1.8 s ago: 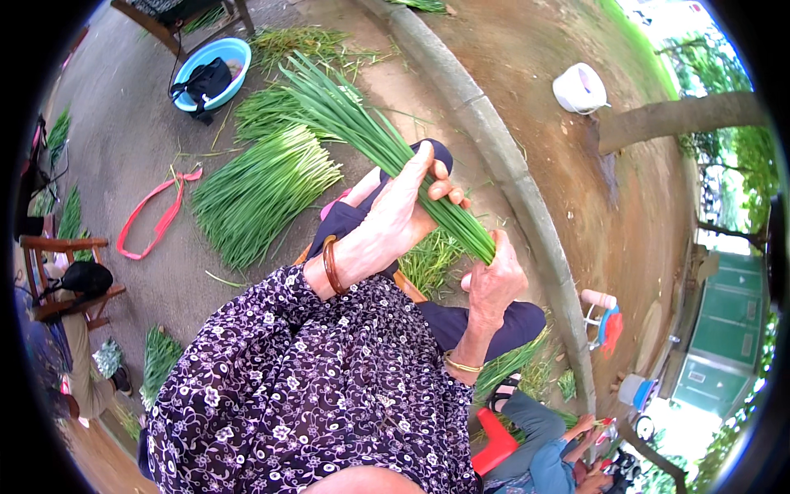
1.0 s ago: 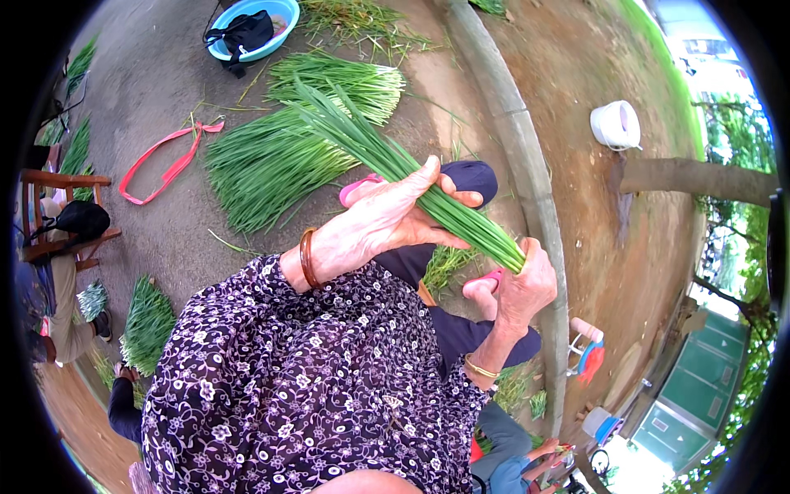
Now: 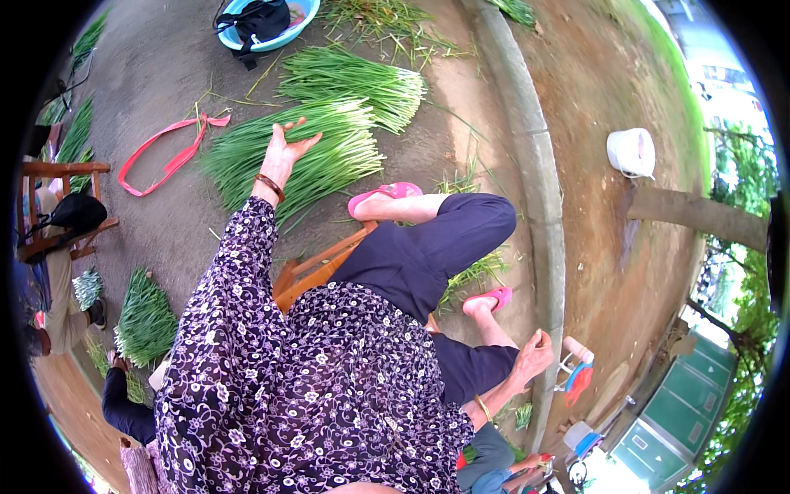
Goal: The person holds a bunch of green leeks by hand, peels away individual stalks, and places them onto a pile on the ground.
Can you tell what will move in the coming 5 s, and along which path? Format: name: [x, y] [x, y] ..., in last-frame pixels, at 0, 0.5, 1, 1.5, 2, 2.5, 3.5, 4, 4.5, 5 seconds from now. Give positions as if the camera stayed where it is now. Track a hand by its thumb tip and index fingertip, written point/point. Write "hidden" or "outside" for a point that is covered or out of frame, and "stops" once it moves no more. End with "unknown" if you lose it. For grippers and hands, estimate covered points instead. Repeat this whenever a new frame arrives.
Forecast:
left hand: [276, 124]/[291, 125] [277, 142]/[294, 140] [280, 146]/[294, 146] [288, 148]/[300, 159] [290, 155]/[291, 169] [305, 170]/[307, 174] [327, 179]/[332, 192] [319, 174]/[320, 184] [321, 173]/[322, 176] [321, 172]/[322, 177]
right hand: [540, 332]/[541, 333] [535, 347]/[536, 347] [534, 351]/[534, 350] [531, 349]/[531, 349] [530, 346]/[531, 346] [537, 360]/[539, 361] [527, 394]/[527, 396] [527, 400]/[527, 404] stops

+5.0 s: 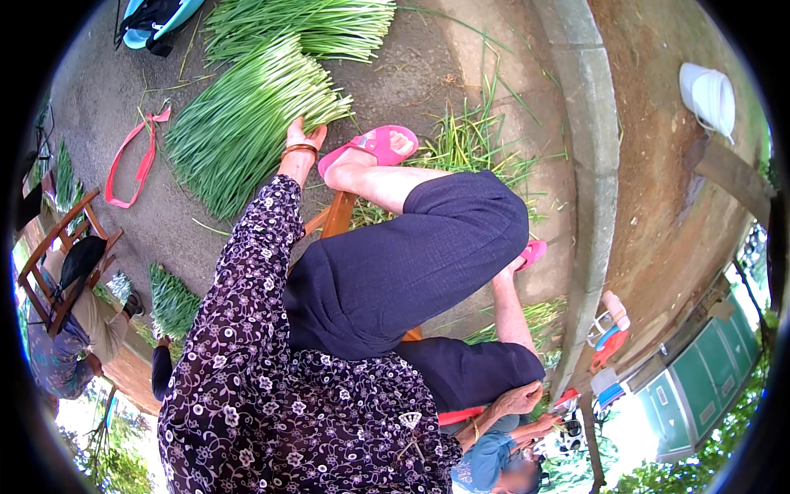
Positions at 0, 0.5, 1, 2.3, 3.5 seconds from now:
left hand: [300, 115]/[306, 117] [300, 120]/[303, 116] [303, 136]/[306, 132] [277, 120]/[290, 114] [292, 129]/[294, 140]

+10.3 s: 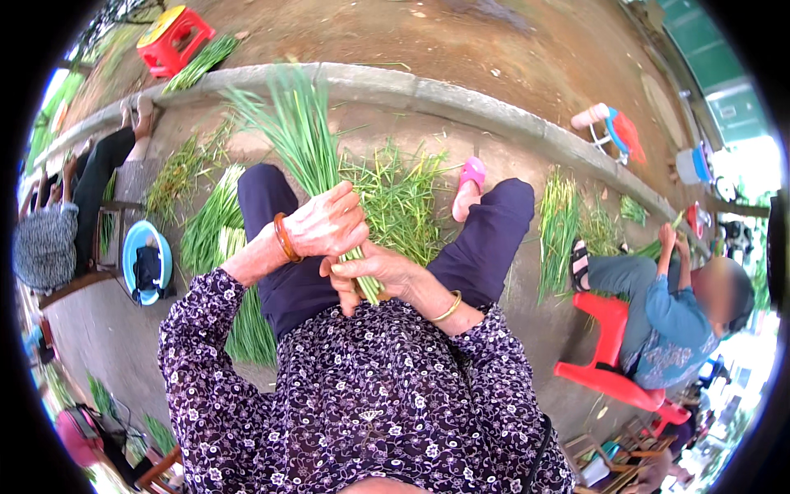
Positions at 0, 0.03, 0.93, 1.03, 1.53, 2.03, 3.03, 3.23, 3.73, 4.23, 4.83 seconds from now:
bunch of green leeks: [321, 185] [327, 185] [336, 192] [334, 190] [385, 221] [399, 203] [379, 178] [374, 177] [375, 178] [378, 180] [369, 177]
left hand: [348, 232]/[350, 224] [352, 229]/[356, 221] [353, 236]/[361, 240] [347, 238]/[354, 247] [380, 281]/[385, 286] [382, 261]/[389, 269] [348, 213]/[363, 218] [353, 213]/[362, 214] [360, 214]/[362, 212] [351, 210]/[363, 213] [341, 204]/[352, 204]
right hand: [337, 267]/[325, 272] [340, 264]/[330, 270] [348, 280]/[347, 275] [362, 256]/[353, 246] [372, 243]/[357, 237] [376, 227]/[368, 224] [383, 219]/[370, 213] [386, 215]/[372, 209] [376, 218]/[367, 221] [380, 215]/[372, 219] [383, 215]/[375, 217]

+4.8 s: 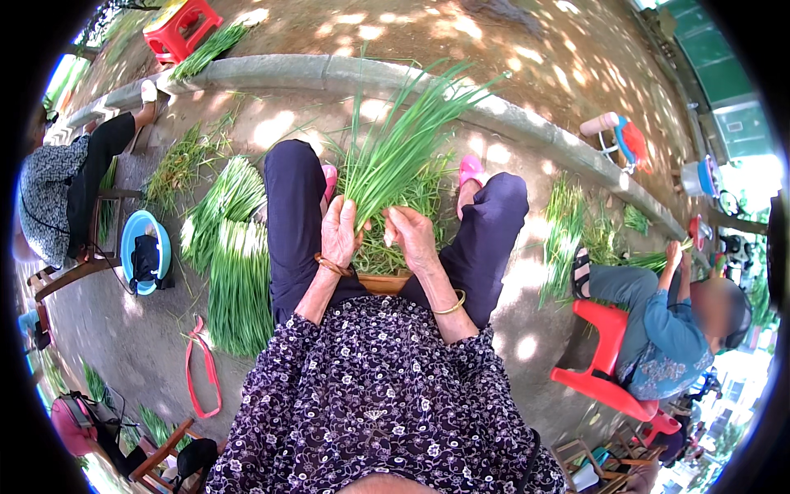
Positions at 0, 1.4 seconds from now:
left hand: [351, 199]/[362, 200] [382, 229]/[392, 227]
right hand: [393, 212]/[384, 214] [369, 193]/[368, 198]

